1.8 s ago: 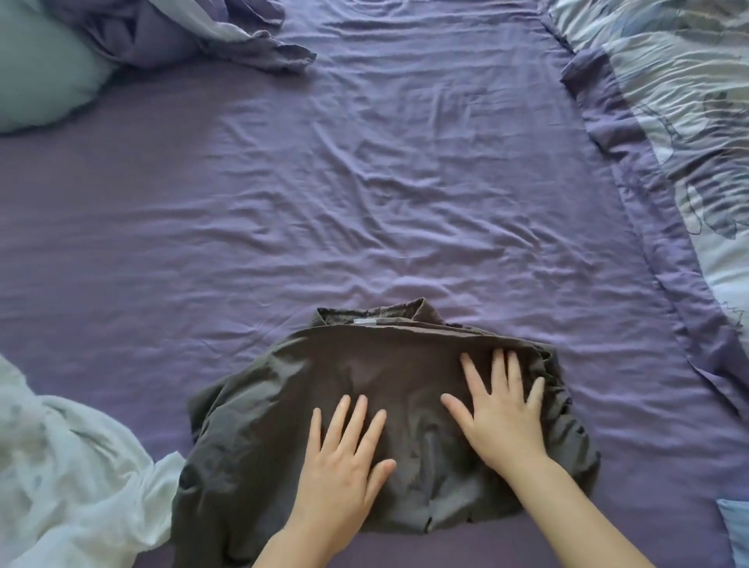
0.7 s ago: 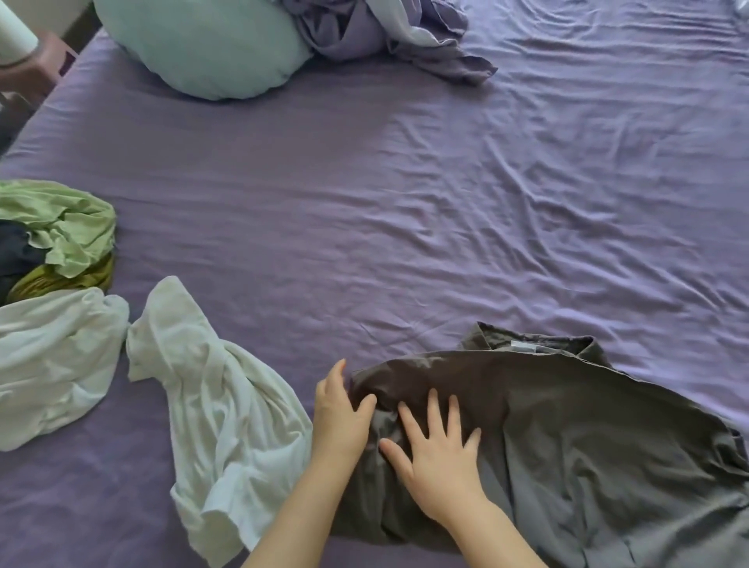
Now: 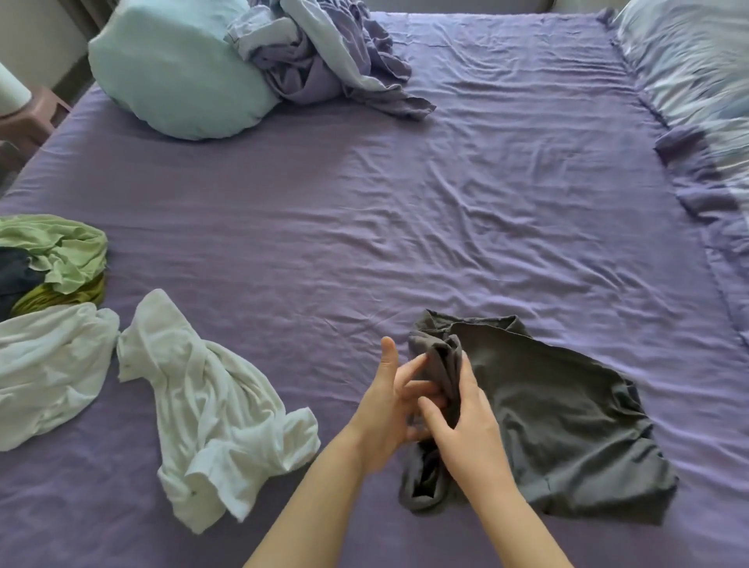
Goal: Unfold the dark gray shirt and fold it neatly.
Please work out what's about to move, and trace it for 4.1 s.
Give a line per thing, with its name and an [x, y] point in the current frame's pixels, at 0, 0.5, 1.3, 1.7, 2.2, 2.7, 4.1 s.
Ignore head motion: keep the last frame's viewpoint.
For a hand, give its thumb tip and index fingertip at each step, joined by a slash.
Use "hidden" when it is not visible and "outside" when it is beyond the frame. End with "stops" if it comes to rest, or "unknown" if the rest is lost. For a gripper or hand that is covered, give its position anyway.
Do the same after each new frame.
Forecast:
dark gray shirt: [532, 422] [577, 430] [575, 418] [574, 422] [613, 426] [651, 440] [622, 440]
white short-sleeved T-shirt: [211, 410] [211, 410] [211, 410] [211, 410] [211, 410] [211, 410] [230, 390]
left hand: [391, 339]/[442, 354] [521, 406]/[513, 371] [556, 440]/[532, 404] [551, 438]/[535, 388] [551, 446]/[538, 390] [585, 487]/[569, 447] [184, 491]/[188, 467]
right hand: [420, 400]/[457, 343] [613, 408]/[617, 371] [600, 423]/[604, 392] [589, 425]/[605, 387] [660, 443]/[669, 392] [666, 487]/[664, 449] [190, 483]/[216, 458]

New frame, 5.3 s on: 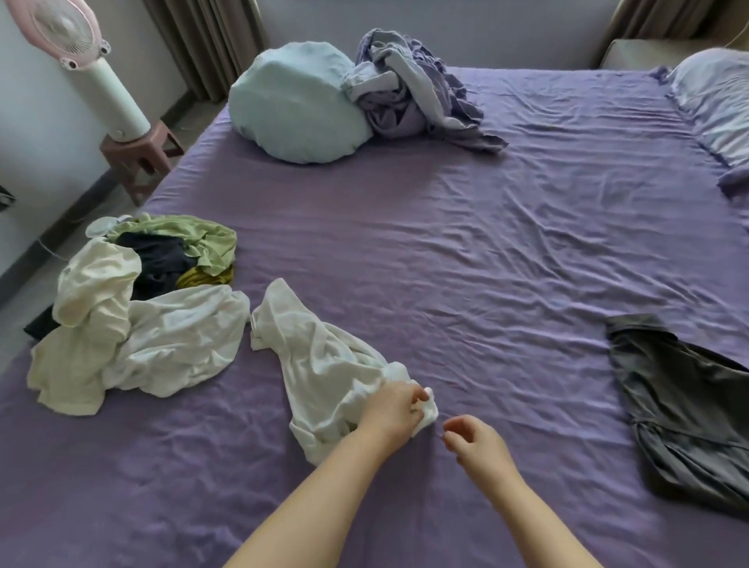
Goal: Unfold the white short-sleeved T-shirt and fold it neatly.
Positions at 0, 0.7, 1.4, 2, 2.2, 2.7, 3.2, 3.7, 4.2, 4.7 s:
white short-sleeved T-shirt: [334, 375] [426, 381] outside hidden hidden hidden outside outside outside hidden
left hand: [421, 404]/[428, 390] [440, 328]/[449, 320] unknown
right hand: [447, 438]/[440, 431] [436, 384]/[454, 310] unknown

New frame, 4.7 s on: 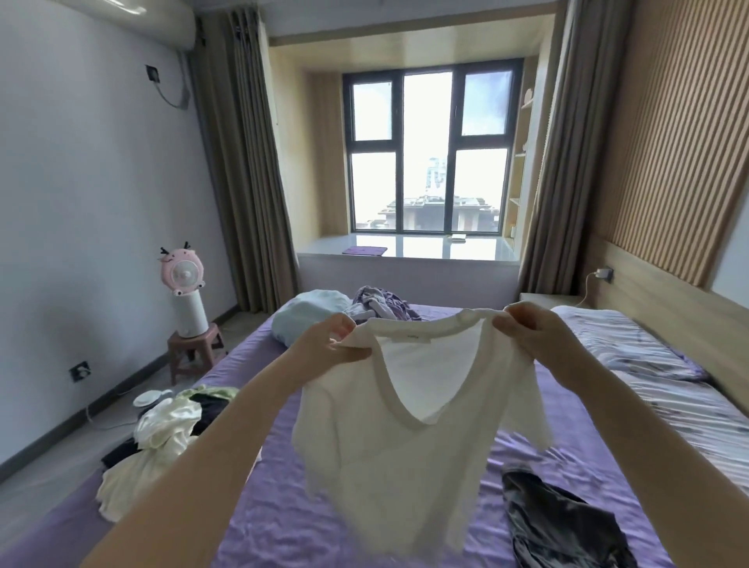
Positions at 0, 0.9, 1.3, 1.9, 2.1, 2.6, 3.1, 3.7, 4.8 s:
white short-sleeved T-shirt: [410, 445] [359, 473] [315, 482] outside outside outside outside [355, 523] [387, 528]
left hand: [367, 351]/[357, 338] [270, 345]/[280, 345] [220, 331]/[226, 338] [250, 399]/[239, 396] [277, 495]/[271, 482] [295, 522]/[293, 525] [303, 493]/[304, 497] [327, 442]/[325, 447] [423, 465]/[424, 467]
right hand: [494, 318]/[496, 322] [446, 347]/[464, 349] [440, 343]/[441, 346] [400, 423]/[423, 433] [399, 517]/[421, 546] outside [420, 512]/[414, 519] [413, 470]/[416, 474] [452, 505]/[458, 502]

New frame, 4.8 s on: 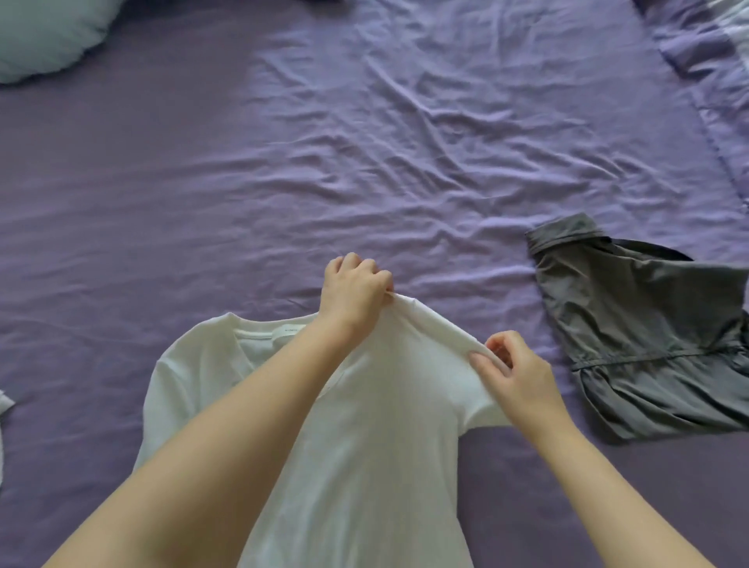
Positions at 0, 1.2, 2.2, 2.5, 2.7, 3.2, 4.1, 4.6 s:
white short-sleeved T-shirt: [357, 451] [329, 485] [344, 491] [335, 467] [324, 472] [292, 469] [300, 483] [326, 541]
left hand: [388, 286]/[388, 282] [457, 404]/[431, 340] [335, 430]/[334, 384] [186, 439]/[151, 398] [159, 432]/[154, 424] [137, 418]/[118, 422] [117, 490]/[75, 482] outside
right hand: [471, 358]/[485, 357] [496, 358]/[503, 357] [391, 421]/[403, 398] [235, 466]/[235, 423] [195, 468]/[195, 415] [175, 459]/[179, 400] [177, 480]/[179, 415] outside

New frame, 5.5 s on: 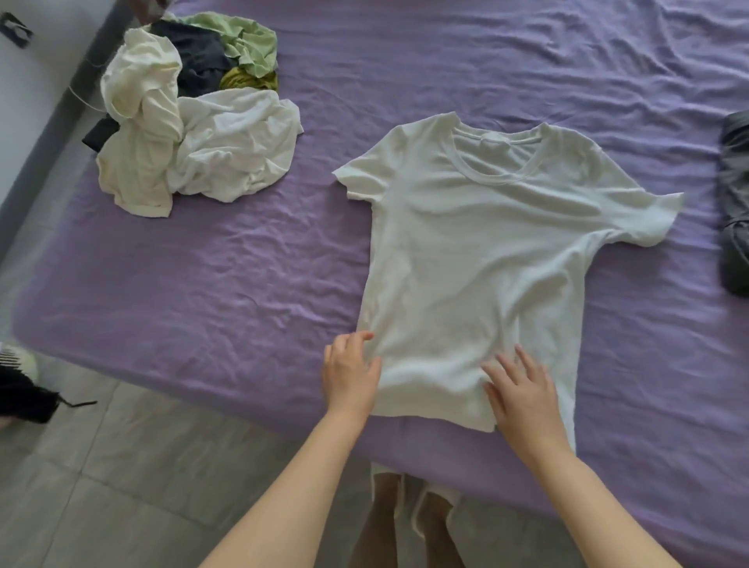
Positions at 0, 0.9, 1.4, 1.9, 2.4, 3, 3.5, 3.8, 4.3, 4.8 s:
white short-sleeved T-shirt: [474, 275] [487, 280] [485, 281] [478, 275] [478, 244] [502, 245] [489, 200] [487, 203] [483, 216] [473, 236]
left hand: [373, 356]/[368, 336] [494, 405]/[483, 405] [514, 401]/[510, 390] [541, 317]/[554, 276] [566, 275]/[594, 223] [606, 152]/[616, 154] [631, 131]/[630, 161] [627, 158]/[608, 173] [573, 175]/[581, 159] [558, 222]/[572, 189]
right hand: [490, 386]/[490, 373] [613, 413]/[619, 428] [555, 415]/[551, 376] [585, 306]/[600, 280] [650, 226]/[698, 197] [637, 229]/[672, 213] [623, 204]/[667, 166] [586, 226]/[632, 180] [589, 243]/[596, 221] [574, 239]/[581, 220]

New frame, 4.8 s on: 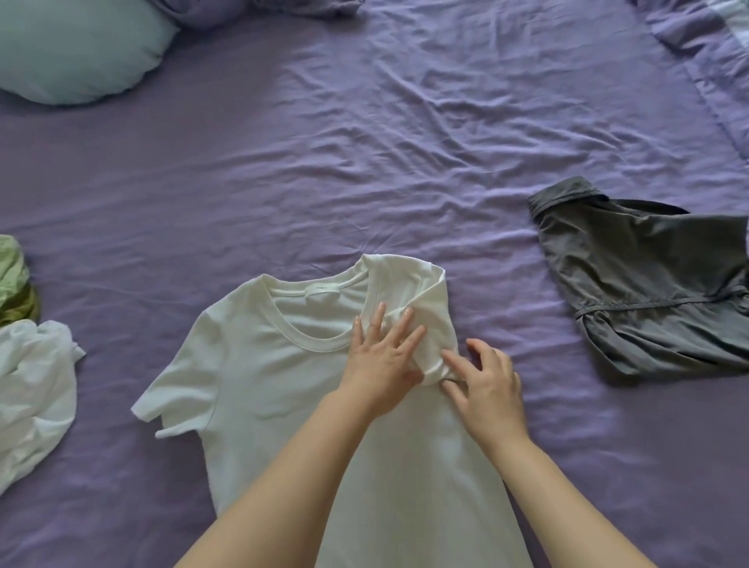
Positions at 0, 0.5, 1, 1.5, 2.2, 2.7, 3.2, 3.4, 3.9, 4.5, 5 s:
white short-sleeved T-shirt: [334, 422] [360, 444] [346, 423] [323, 415] [344, 424] [351, 464] [357, 487] [357, 477] [349, 485] [337, 447] [328, 402]
left hand: [420, 364]/[421, 318] [335, 402]/[323, 364] [179, 399]/[151, 380] [170, 381]/[161, 387] [275, 390]/[256, 347] [316, 516]/[308, 459] outside outside outside [346, 469]/[332, 500] [299, 383]/[286, 398]
right hand: [445, 380]/[444, 352] [400, 369]/[408, 324] [254, 417]/[254, 375] [212, 394]/[216, 341] [301, 426]/[294, 381] [344, 504]/[331, 451] outside outside outside [374, 489]/[378, 457] [383, 355]/[378, 363]

